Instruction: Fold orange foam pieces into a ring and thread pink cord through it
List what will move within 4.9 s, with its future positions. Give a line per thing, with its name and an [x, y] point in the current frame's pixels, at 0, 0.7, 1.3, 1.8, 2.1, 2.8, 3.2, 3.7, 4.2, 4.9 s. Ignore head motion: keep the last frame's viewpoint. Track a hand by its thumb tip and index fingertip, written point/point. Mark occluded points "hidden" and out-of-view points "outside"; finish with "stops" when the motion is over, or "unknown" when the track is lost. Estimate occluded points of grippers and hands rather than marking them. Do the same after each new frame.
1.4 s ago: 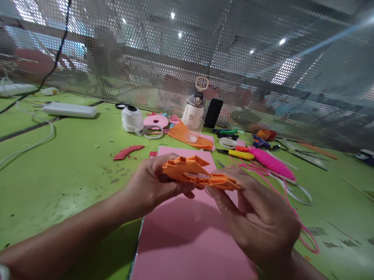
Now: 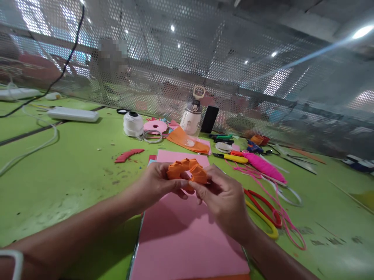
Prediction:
orange folded foam ring: [187, 173] [183, 182] [186, 170] [189, 174] [188, 173] [185, 172] [187, 170] [188, 171] stops
left hand: [194, 182]/[192, 180] [190, 184]/[183, 171] [196, 181]/[193, 175] [193, 186]/[195, 185] [194, 187]/[191, 186] [195, 186]/[187, 173] [195, 185]/[188, 176] [196, 188]/[193, 181] [198, 191]/[194, 179] [197, 191]/[197, 186]
right hand: [192, 181]/[194, 185] [193, 175]/[188, 176] [196, 170]/[195, 172] [199, 173]/[199, 182] [199, 174]/[200, 184] [196, 174]/[197, 185] [198, 173]/[196, 180] [202, 175]/[198, 179] [204, 176]/[199, 176] [206, 176]/[202, 180]

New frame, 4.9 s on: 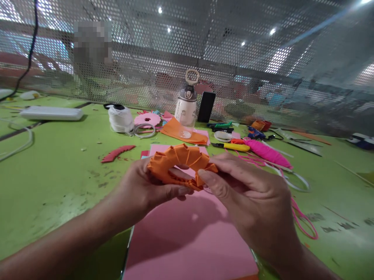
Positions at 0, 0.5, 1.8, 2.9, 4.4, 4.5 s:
orange folded foam ring: [182, 167] [181, 169] [182, 172] [182, 172] [183, 174] [185, 176]
left hand: [192, 191]/[192, 184] [189, 187]/[191, 178] [183, 175]/[186, 175] [181, 177]/[185, 179] [191, 188]/[191, 185] [192, 190]/[191, 186]
right hand: [201, 173]/[196, 178] [203, 174]/[194, 170] [204, 177]/[197, 168] [203, 178]/[194, 174] [205, 169]/[194, 157] [203, 170]/[192, 163]

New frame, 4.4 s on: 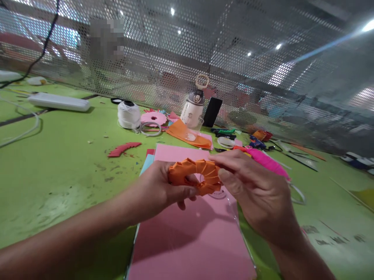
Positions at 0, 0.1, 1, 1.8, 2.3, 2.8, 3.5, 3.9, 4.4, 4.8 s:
orange folded foam ring: [196, 177] [197, 178] [195, 181] [205, 179] [210, 188] [200, 193] [200, 206] [199, 210] [197, 197] [197, 193]
left hand: [201, 190]/[201, 187] [202, 193]/[201, 189] [205, 197]/[200, 196] [194, 156]/[208, 163] [197, 159]/[209, 165] [192, 163]/[200, 164] [194, 167]/[204, 171] [192, 170]/[200, 173] [190, 159]/[204, 167] [193, 162]/[207, 166]
right hand: [219, 173]/[210, 162] [217, 174]/[208, 167] [213, 176]/[214, 191] [243, 163]/[210, 147] [249, 169]/[212, 159] [232, 181]/[202, 165] [234, 185]/[204, 171] [230, 189]/[202, 179] [220, 176]/[201, 174] [220, 173]/[204, 172]

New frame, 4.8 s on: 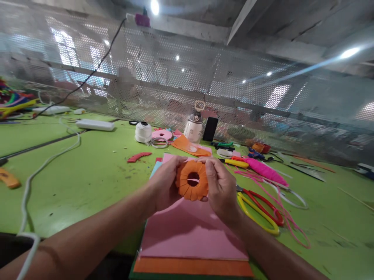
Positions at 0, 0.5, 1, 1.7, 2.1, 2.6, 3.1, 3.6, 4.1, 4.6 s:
orange folded foam ring: [193, 180] [192, 182] [194, 186] [196, 187] [194, 180] [189, 175] [194, 169] [192, 173] [200, 163] [205, 168]
left hand: [190, 159]/[201, 162] [193, 161]/[203, 169] [195, 166]/[201, 175] [195, 169]/[200, 174] [193, 162]/[204, 165] [190, 158]/[199, 163] [192, 158]/[197, 152] [193, 156]/[196, 156] [199, 174]/[199, 150] [210, 192]/[201, 148]
right hand: [207, 163]/[197, 164] [200, 167]/[201, 172] [201, 169]/[206, 177] [201, 168]/[204, 174] [210, 156]/[203, 163] [201, 162]/[199, 167] [205, 161]/[202, 163] [203, 165]/[199, 166] [213, 155]/[210, 156] [216, 154]/[204, 149]

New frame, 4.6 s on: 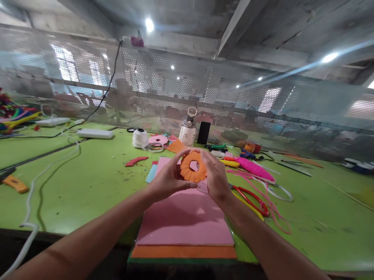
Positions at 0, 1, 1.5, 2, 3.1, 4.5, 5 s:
left hand: [197, 186]/[190, 149] [197, 188]/[195, 152] [195, 185]/[195, 155] [200, 189]/[197, 150] [194, 182]/[188, 153] [191, 175]/[187, 149] [189, 169]/[190, 160]
right hand: [202, 153]/[192, 150] [215, 150]/[198, 154] [219, 151]/[201, 156] [217, 149]/[199, 153] [214, 149]/[199, 144] [207, 149]/[192, 154] [199, 154]/[194, 163]

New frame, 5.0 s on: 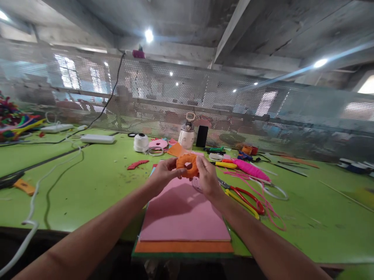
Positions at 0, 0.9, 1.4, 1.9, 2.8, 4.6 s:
orange folded foam ring: [188, 166] [183, 166] [182, 169] [178, 167] [175, 169] [176, 180]
left hand: [187, 170]/[188, 162] [182, 165]/[184, 165] [183, 165]/[184, 166] [180, 165]/[180, 164] [179, 165]/[177, 165] [174, 210]/[187, 192]
right hand: [196, 156]/[192, 164] [197, 157]/[193, 168] [195, 157]/[193, 170] [189, 161]/[189, 169] [192, 158]/[191, 165] [205, 158]/[202, 158]

